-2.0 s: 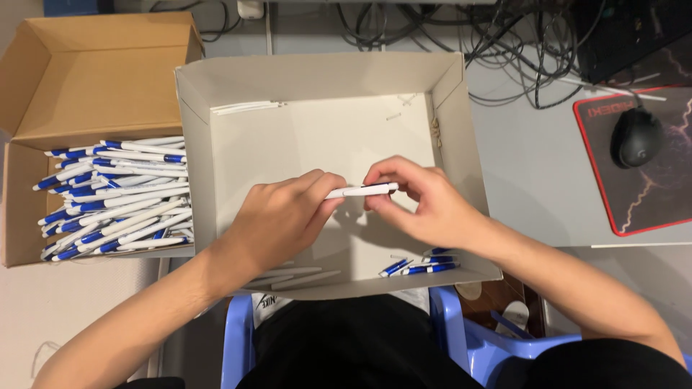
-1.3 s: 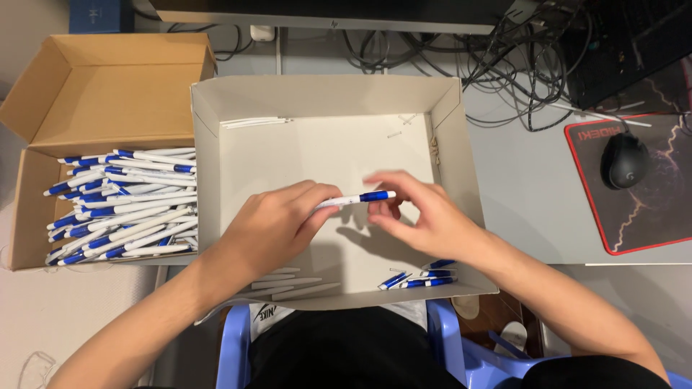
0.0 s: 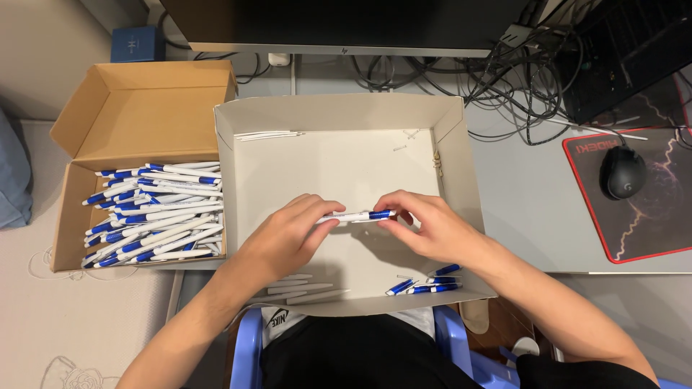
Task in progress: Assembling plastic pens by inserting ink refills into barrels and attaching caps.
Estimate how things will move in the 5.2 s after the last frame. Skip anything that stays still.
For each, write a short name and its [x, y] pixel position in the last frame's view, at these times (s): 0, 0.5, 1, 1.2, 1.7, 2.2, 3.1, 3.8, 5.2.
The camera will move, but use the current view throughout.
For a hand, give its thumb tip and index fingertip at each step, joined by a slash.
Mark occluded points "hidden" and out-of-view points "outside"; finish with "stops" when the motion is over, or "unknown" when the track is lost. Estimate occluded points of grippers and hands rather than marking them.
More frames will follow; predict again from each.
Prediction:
white pen with blue cap: [348, 217] [347, 225] [352, 223] [359, 227] [355, 224] [354, 229] [118, 188] hidden [151, 221]
thin white ink refill: hidden hidden hidden hidden hidden hidden hidden [271, 141] [347, 217]
left hand: [333, 222]/[342, 214] [333, 233]/[339, 222] [336, 233]/[336, 237] [335, 226]/[338, 235] [332, 232]/[337, 227] [331, 233]/[348, 226] [126, 203]/[135, 175] [254, 146]/[254, 141] [330, 223]/[337, 219]
right hand: [383, 221]/[375, 210] [386, 215]/[388, 229] [385, 219]/[374, 214] [389, 215]/[393, 233] [383, 227]/[376, 221] [380, 230]/[380, 236] [411, 270]/[419, 263] [409, 258]/[414, 253] [395, 215]/[392, 214]

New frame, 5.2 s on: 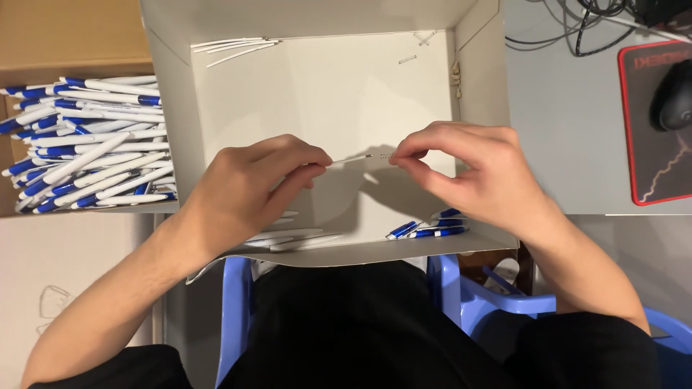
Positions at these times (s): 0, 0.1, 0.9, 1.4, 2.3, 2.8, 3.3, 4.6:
white pen barrel: [276, 215] [276, 215] hidden hidden [265, 211] [293, 139] stops
thin white ink refill: [337, 161] [337, 163] [339, 166] [353, 164] [388, 139] [390, 138] [384, 129] hidden
small metal spring: [384, 157] [379, 158] [357, 162] [369, 156] [368, 138] [363, 138] [364, 131] hidden
left hand: [315, 169]/[324, 164] [314, 171]/[325, 165] [324, 175]/[335, 175] [339, 175]/[342, 178] [262, 205]/[256, 209] [279, 155]/[274, 148] [276, 152]/[268, 149] [282, 158]/[290, 149]
right hand: [402, 158]/[398, 158] [396, 160]/[393, 161] [375, 167]/[366, 161] [365, 165]/[355, 155] [379, 140]/[363, 137] [379, 140]/[370, 141] [382, 131]/[374, 130] [408, 234]/[401, 219]

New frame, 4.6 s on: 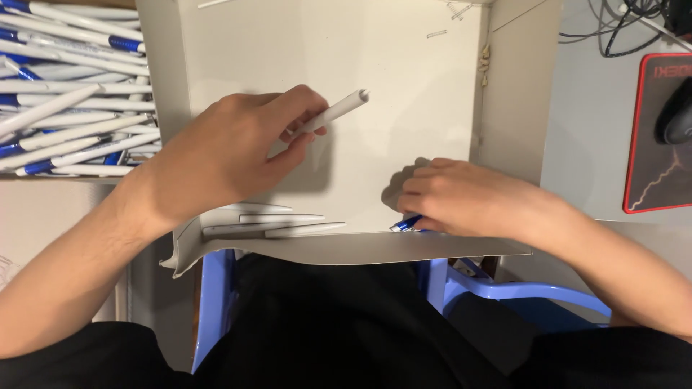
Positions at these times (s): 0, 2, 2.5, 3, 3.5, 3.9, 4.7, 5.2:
white pen barrel: [324, 117] [339, 107] [342, 113] [344, 122] [342, 109] [342, 110] [341, 88] [370, 136]
blue pen cap with white clip: [407, 224] [348, 127] [358, 133] [364, 141] [358, 133] [361, 128] [434, 101] [440, 139]
left hand: [304, 140]/[315, 131] [346, 138]/[310, 133] [353, 150]/[325, 131] [359, 158]/[338, 131] [355, 147]/[327, 124] [357, 145]/[327, 123] [358, 107]/[329, 110] [356, 137]/[358, 125]

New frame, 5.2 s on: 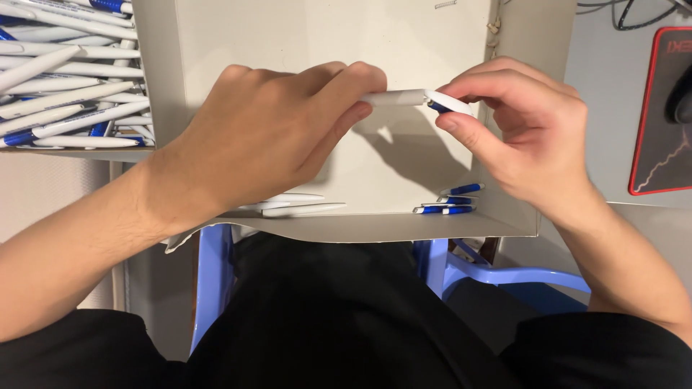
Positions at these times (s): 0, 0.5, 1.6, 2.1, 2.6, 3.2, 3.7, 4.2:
white pen barrel: [373, 99] [377, 108] [363, 109] [367, 109] [368, 117] [365, 123] [369, 115] [374, 115]
blue pen cap with white clip: [448, 104] [443, 107] [428, 106] [437, 111] [432, 120] [427, 127] [422, 118] [433, 120]
left hand: [358, 101]/[360, 87] [356, 111]/[365, 96] [345, 115]/[356, 108] [349, 120]/[368, 96] [352, 120]/[364, 109] [321, 114]/[357, 114] [354, 114]/[367, 111] [362, 125]/[374, 96]
right hand: [438, 114]/[447, 94] [431, 112]/[433, 98] [454, 101]/[415, 101] [454, 94]/[456, 155] [450, 107]/[453, 152] [437, 115]/[438, 162] [443, 112]/[429, 129] [421, 130]/[424, 115]

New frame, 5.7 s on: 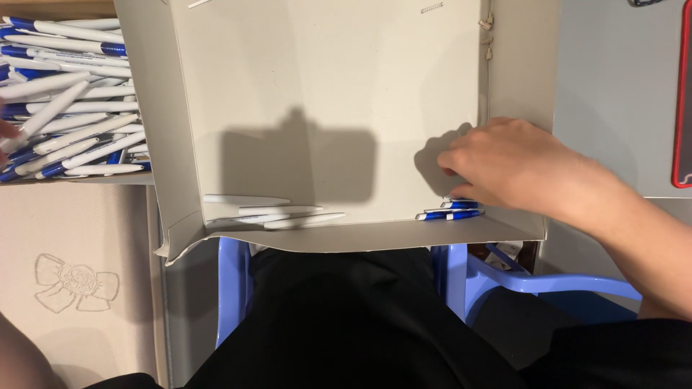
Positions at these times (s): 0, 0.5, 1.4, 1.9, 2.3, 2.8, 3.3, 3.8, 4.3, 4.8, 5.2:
white pen barrel: [247, 200] [247, 200] [247, 200] [247, 200] [247, 200] [247, 200] [247, 200] [247, 200] [258, 200] [285, 169] [386, 112]
thin white ink refill: [201, 2] [201, 2] [246, 12] [314, 53] [336, 92] [345, 92] [343, 94] [378, 98] [424, 86] [441, 100] [437, 92]
small metal spring: [431, 8] [431, 8] [425, 30] [419, 49] [397, 87] [404, 86] [401, 86] [417, 81] [396, 84] [402, 97] [398, 89]
right hand: [459, 198]/[469, 179] [455, 181]/[477, 190] [449, 18]/[448, 10] [431, 48]/[432, 48] [412, 80]/[416, 86] [410, 81]/[412, 87] [417, 80]/[422, 86] [388, 95]/[376, 89] [407, 86]/[394, 94] [416, 102]/[419, 102] [418, 94]/[416, 99]

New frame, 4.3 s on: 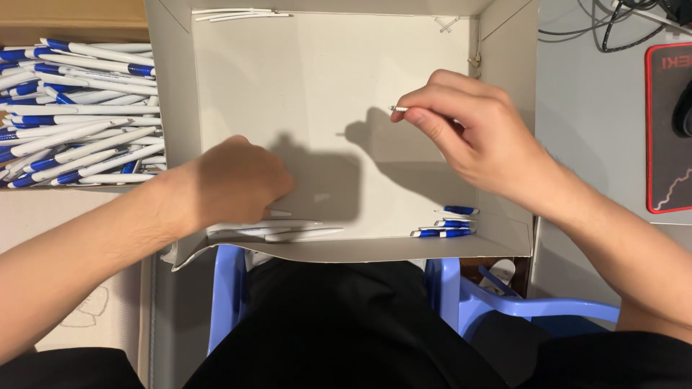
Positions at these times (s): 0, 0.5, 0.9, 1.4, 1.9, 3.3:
white pen barrel: [265, 213] [294, 183] [389, 134] [396, 128] [387, 113] [305, 122]
thin white ink refill: [424, 112] [438, 124] [435, 118] [471, 106] [481, 108] hidden
small metal spring: [400, 109] [404, 120] [401, 114] [438, 103] [449, 105] hidden
left hand: [259, 195]/[258, 200] [290, 192]/[288, 190] [300, 135]/[302, 132] [375, 138]/[381, 124] [366, 120]/[366, 114] [320, 139]/[316, 146]
right hand: [409, 112]/[398, 118] [417, 126]/[420, 126] [418, 119]/[416, 123] [454, 104]/[450, 107] [471, 109]/[470, 109] [449, 212]/[461, 204]

